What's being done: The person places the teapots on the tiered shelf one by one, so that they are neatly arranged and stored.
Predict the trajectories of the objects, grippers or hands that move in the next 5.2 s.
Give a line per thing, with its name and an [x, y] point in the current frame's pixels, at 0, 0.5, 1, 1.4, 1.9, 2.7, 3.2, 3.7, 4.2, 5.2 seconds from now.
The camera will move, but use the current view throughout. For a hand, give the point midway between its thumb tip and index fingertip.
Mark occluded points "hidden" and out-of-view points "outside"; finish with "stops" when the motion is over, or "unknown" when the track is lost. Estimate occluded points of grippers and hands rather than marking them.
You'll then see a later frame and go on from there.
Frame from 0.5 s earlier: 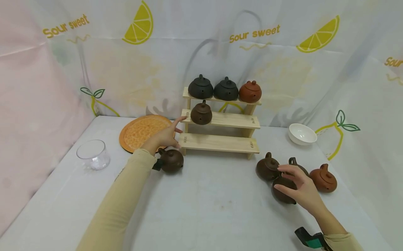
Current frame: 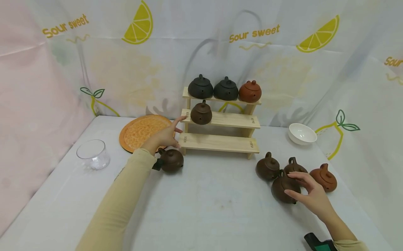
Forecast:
brown clay teapot: [285, 188] [285, 189] [282, 191] [281, 190] [269, 177] [247, 152] [236, 135] [228, 121] [224, 115] [224, 115]
right hand: [285, 183] [281, 188] [276, 189] [274, 187] [262, 175] [240, 149] [229, 132] [222, 118] [220, 110] [234, 120]

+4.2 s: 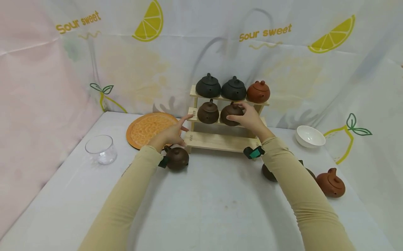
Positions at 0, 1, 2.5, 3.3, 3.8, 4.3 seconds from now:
dark brown clay teapot: [271, 171] [271, 171] [271, 171] [275, 171] [275, 171] [279, 154]
right hand: [227, 110] [241, 120] [271, 162] [270, 171] [271, 169] [275, 153]

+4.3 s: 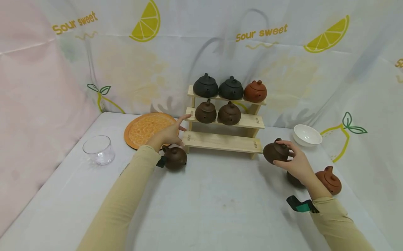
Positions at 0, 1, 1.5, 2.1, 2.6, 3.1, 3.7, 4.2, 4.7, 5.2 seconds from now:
dark brown clay teapot: [276, 153] [258, 124] [253, 117] stops
dark brown clay teapot: [297, 177] [297, 177] [297, 177] [297, 177] [297, 177] [297, 177] [300, 177] [290, 176] [279, 175] [257, 171]
right hand: [273, 152] [254, 123] [251, 115] [258, 123] [270, 140] [286, 158] [295, 168] [289, 174] [274, 175] [252, 174]

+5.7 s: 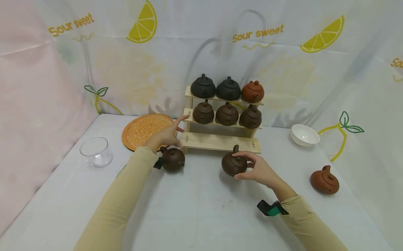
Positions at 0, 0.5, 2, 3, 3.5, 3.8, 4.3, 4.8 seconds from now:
dark brown clay teapot: [234, 163] [217, 152] [200, 140] stops
round brown clay teapot: [173, 160] [173, 160] [173, 160] [173, 160] [176, 163] [191, 172] [220, 177] [220, 175]
right hand: [231, 166] [213, 155] [203, 145] [170, 159] [172, 162] [187, 171] [217, 177] [214, 178]

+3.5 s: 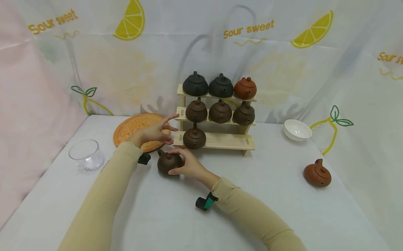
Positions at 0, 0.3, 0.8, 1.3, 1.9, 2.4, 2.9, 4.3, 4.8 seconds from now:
round brown clay teapot: [170, 163] [185, 172] [215, 175] [214, 174] [220, 150] [218, 139] stops
right hand: [165, 163] [181, 171] [212, 175] [209, 177] [213, 152] [211, 140] [215, 138] [265, 149] [288, 153]

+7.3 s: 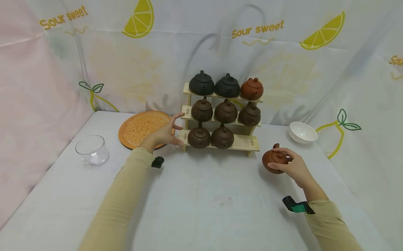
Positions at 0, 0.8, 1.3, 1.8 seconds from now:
red clay teapot: [275, 160] [255, 148] [246, 142] [245, 141]
right hand: [269, 156] [247, 145] [239, 139] [242, 139]

